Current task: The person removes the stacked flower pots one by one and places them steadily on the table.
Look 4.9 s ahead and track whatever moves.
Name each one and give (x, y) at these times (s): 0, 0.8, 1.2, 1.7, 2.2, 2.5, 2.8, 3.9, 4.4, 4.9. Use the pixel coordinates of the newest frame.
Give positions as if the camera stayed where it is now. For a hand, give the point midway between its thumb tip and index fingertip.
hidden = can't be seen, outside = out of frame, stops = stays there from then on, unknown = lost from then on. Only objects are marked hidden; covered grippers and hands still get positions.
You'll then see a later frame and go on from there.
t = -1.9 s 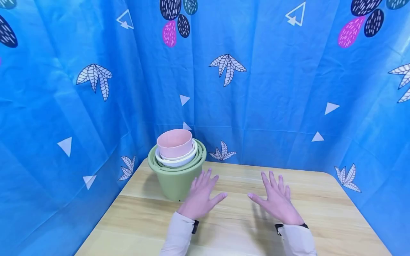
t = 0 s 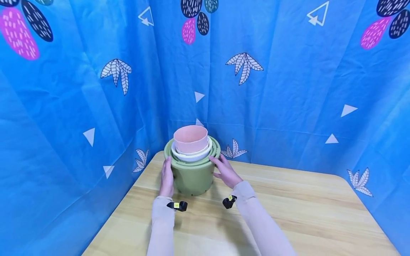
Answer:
large green flower pot with nested pots: (193, 170) (206, 172) (209, 173) (212, 174) (214, 176) (215, 178) (216, 178) (220, 174) stops
pink flower pot: (191, 139) (206, 140) (209, 141) (212, 142) (215, 145) (216, 146) (215, 147) (220, 143) stops
small white flower pot: (192, 153) (206, 155) (209, 155) (212, 157) (215, 160) (216, 161) (215, 162) (220, 158) stops
left hand: (165, 156) (180, 156) (183, 156) (187, 159) (189, 163) (189, 161) (188, 157) (194, 155) stops
right hand: (211, 153) (225, 156) (228, 158) (231, 160) (234, 164) (236, 165) (236, 165) (240, 162) stops

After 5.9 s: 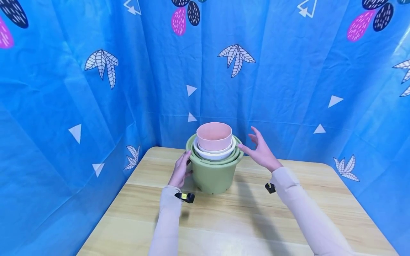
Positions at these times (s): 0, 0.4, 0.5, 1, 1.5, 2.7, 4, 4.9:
pink flower pot: (214, 137) (214, 137) (214, 137) (214, 136) (215, 136) (218, 128) (254, 119) (271, 126)
right hand: (244, 135) (233, 131) (231, 132) (220, 135) (219, 141) (225, 132) (261, 123) (278, 130)

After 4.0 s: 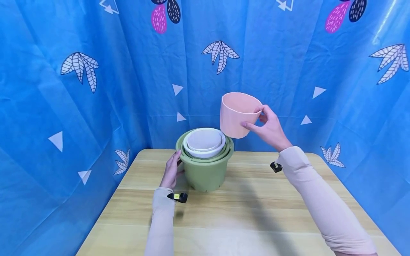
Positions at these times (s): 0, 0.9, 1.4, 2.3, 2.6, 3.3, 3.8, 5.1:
pink flower pot: (240, 115) (257, 121) (266, 130) (273, 145) (276, 150) (278, 158) stops
right hand: (247, 118) (264, 124) (271, 133) (277, 148) (278, 153) (280, 160) (279, 165) (280, 160)

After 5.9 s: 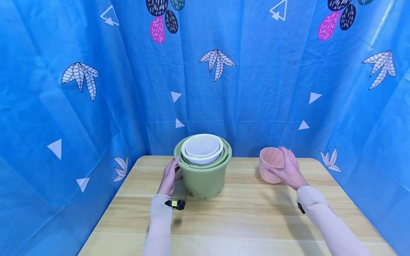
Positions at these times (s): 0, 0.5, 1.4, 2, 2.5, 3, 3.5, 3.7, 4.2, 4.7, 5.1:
right hand: (271, 157) (256, 151) (226, 145) (212, 150) (207, 155) (208, 157) (208, 153) stops

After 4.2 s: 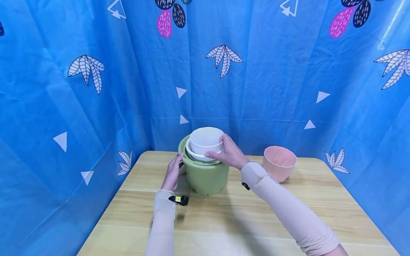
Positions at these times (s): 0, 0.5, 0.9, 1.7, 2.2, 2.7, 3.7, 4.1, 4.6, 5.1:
small white flower pot: (207, 141) (207, 141) (206, 141) (207, 136) (208, 132) (210, 130) (221, 127) (231, 127) (236, 126) (242, 126)
right hand: (211, 150) (211, 150) (211, 149) (212, 141) (215, 134) (216, 130) (229, 127) (238, 126) (243, 126) (249, 127)

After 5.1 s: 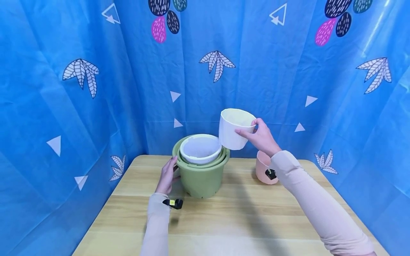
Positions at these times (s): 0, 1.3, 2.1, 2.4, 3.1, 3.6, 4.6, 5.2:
small white flower pot: (236, 129) (245, 140) (242, 153) (242, 156) (239, 159) (239, 164) stops
right hand: (243, 129) (249, 141) (246, 154) (245, 157) (242, 161) (240, 166) (239, 168) (245, 163)

